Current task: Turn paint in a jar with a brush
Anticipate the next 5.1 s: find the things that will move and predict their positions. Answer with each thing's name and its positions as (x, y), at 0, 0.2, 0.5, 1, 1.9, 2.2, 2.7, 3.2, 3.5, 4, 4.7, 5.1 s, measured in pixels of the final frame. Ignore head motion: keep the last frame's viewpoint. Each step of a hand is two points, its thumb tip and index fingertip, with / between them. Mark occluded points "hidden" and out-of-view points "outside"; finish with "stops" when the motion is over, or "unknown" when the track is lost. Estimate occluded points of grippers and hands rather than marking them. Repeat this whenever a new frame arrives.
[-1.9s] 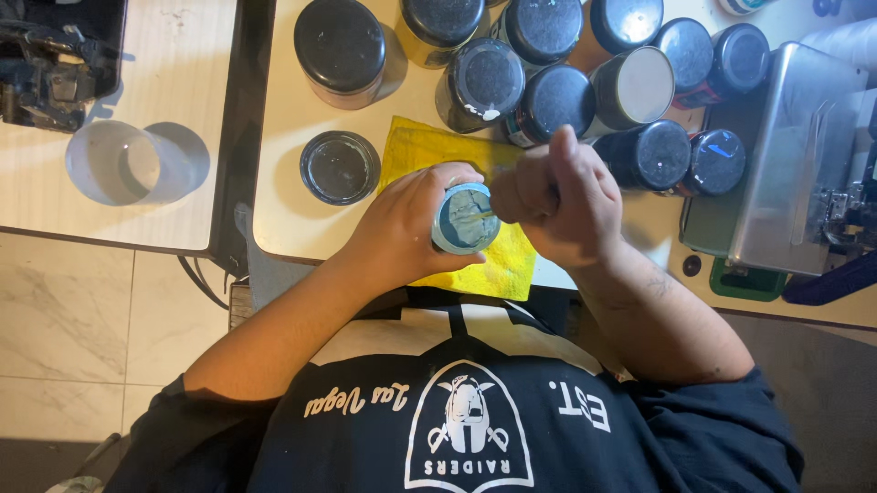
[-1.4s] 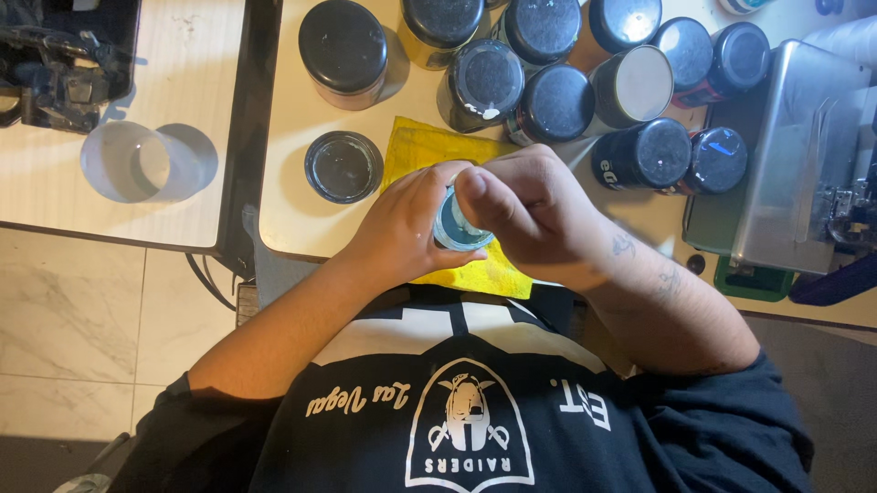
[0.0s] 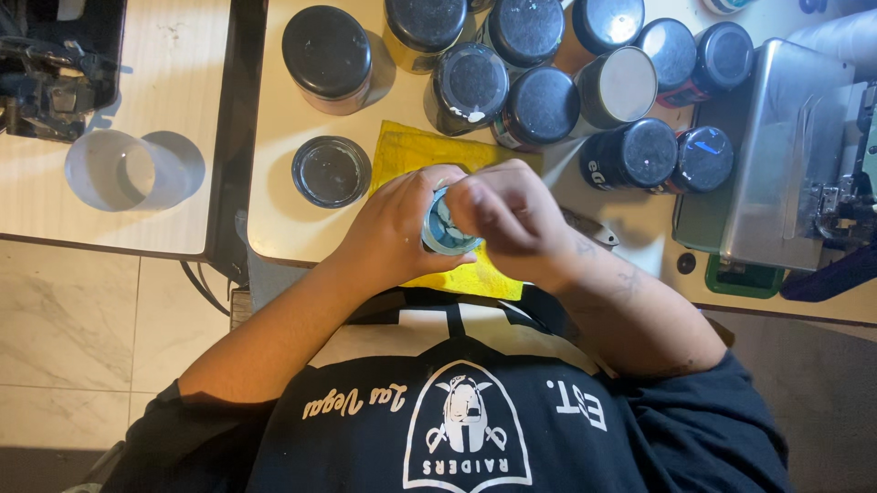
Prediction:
yellow paintbrush: hidden hidden hidden hidden (507, 219) (530, 231) (534, 218) (524, 220) (499, 204) (493, 207) (499, 203) (494, 238)
left hand: (476, 246)/(459, 176) (475, 249)/(458, 177) (477, 247)/(462, 175) (471, 246)/(449, 174) (467, 253)/(455, 173) stops
right hand: (463, 182)/(485, 237) (459, 186)/(472, 238) (545, 215)/(529, 270) (516, 192)/(502, 235) (487, 220)/(487, 213) (516, 233)/(507, 229) (524, 216)/(518, 216) (504, 218)/(505, 216) (482, 202)/(483, 202) (478, 203)/(479, 209) (482, 209)/(484, 211) (482, 233)/(479, 237)

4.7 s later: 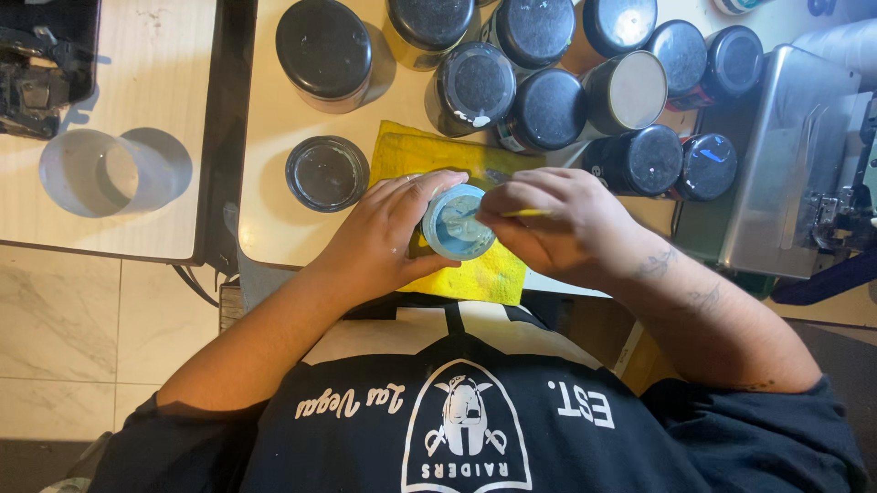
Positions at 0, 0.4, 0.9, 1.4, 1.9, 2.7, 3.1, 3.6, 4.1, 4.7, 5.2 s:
yellow paintbrush: (504, 214) (498, 249) (546, 242) (505, 164) (536, 226) (544, 277) (517, 205) (566, 271) (544, 248) (503, 269) (520, 220)
right hand: (486, 219)/(489, 222) (486, 244)/(483, 248) (526, 240)/(513, 236) (478, 169)/(483, 189) (546, 213)/(525, 223) (523, 264)/(513, 262) (498, 206)/(495, 214) (545, 271)/(533, 266) (527, 243)/(517, 240) (484, 255)/(485, 258) (502, 231)/(483, 224)

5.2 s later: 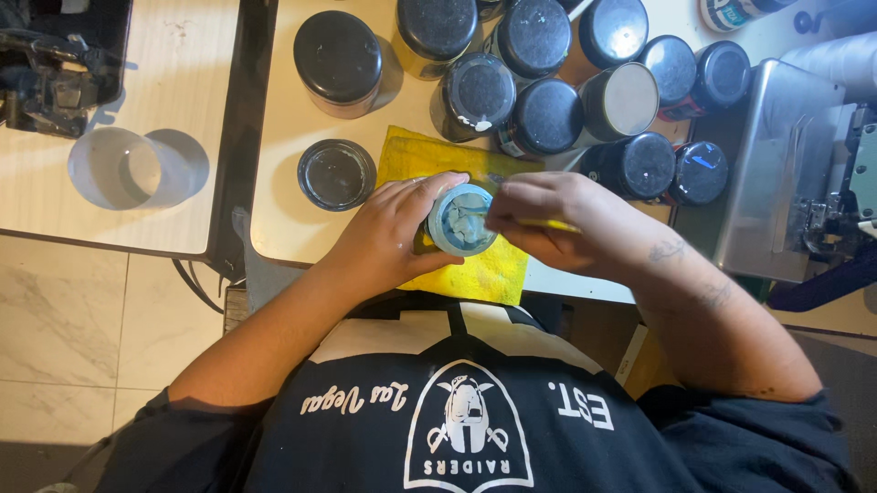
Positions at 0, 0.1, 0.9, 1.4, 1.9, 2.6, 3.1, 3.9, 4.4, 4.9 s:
yellow paintbrush: (518, 219) (517, 197) (539, 195) (540, 200) (522, 221) (522, 226) (525, 227) (535, 206) (527, 236) (504, 192)
translucent plastic cup: (121, 168) (121, 168) (123, 175) (264, 203) (416, 194) (445, 177) (449, 178) (259, 166) (126, 167) (126, 166)
left hand: (468, 260)/(458, 178) (468, 260)/(454, 177) (178, 202)/(49, 141) (307, 236)/(220, 158) (426, 240)/(411, 154) (435, 218)/(470, 189) (439, 227)/(474, 202) (303, 207)/(223, 131) (180, 189)/(57, 140) (443, 275)/(426, 194)
right hand: (501, 230)/(482, 222) (496, 204)/(486, 196) (545, 186)/(532, 176) (515, 191)/(518, 189) (499, 225)/(499, 206) (498, 232)/(496, 213) (501, 233)/(497, 214) (505, 200)/(502, 202) (511, 231)/(506, 233) (482, 186)/(483, 190)

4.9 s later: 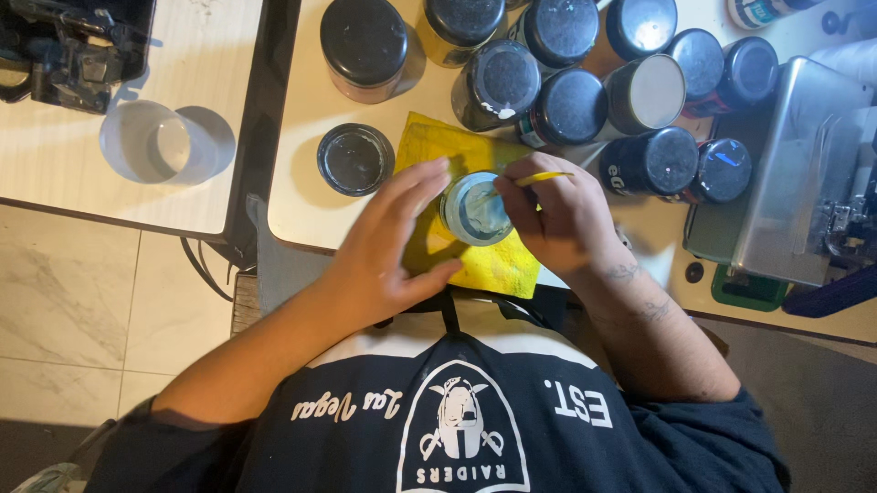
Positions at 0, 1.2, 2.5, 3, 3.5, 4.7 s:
yellow paintbrush: (526, 181) (532, 225) (535, 223) (577, 220) (528, 198) (518, 230)
left hand: (461, 263)/(448, 179) (505, 249)/(484, 162) (501, 252)/(483, 164) (498, 253)/(483, 164) (501, 252)/(482, 162) (494, 247)/(484, 166)
right hand: (504, 174)/(504, 179) (512, 220)/(508, 220) (512, 217)/(503, 214) (559, 210)/(554, 217) (506, 191)/(504, 207) (494, 218)/(492, 207)

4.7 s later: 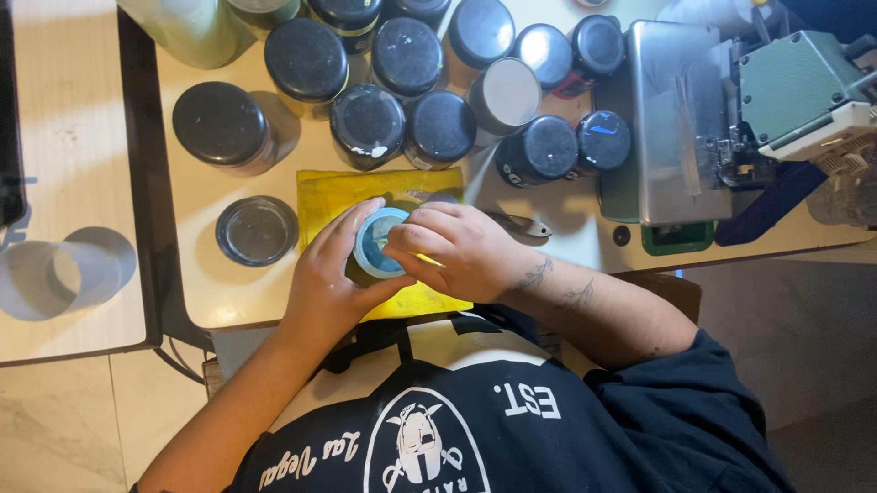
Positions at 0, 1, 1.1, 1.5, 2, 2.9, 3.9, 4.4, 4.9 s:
yellow paintbrush: (418, 256) (424, 239) (414, 251) (416, 253) (426, 189) (421, 221) (433, 280) (450, 202) (443, 279)
right hand: (392, 251)/(387, 242) (413, 261)/(395, 260) (398, 267)/(382, 263) (407, 254)/(385, 250) (416, 198)/(401, 205) (398, 233)/(394, 230) (415, 265)/(414, 268) (448, 185)/(435, 203) (417, 267)/(420, 268)

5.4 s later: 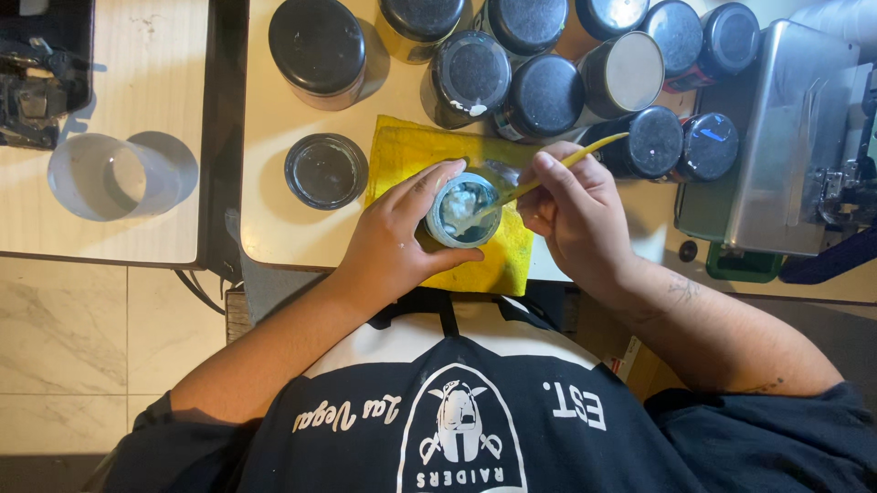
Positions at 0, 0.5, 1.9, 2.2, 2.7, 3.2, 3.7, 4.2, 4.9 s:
yellow paintbrush: (540, 179) (521, 240) (542, 202) (511, 219) (546, 220) (498, 233) (532, 198) (511, 217) (537, 224)
right hand: (547, 158)/(528, 179) (494, 237)/(487, 240) (506, 203)/(506, 215) (483, 216)/(484, 216) (521, 219)/(517, 215) (479, 222)/(482, 224) (499, 194)/(500, 203) (485, 218)/(491, 220) (506, 220)/(504, 225)

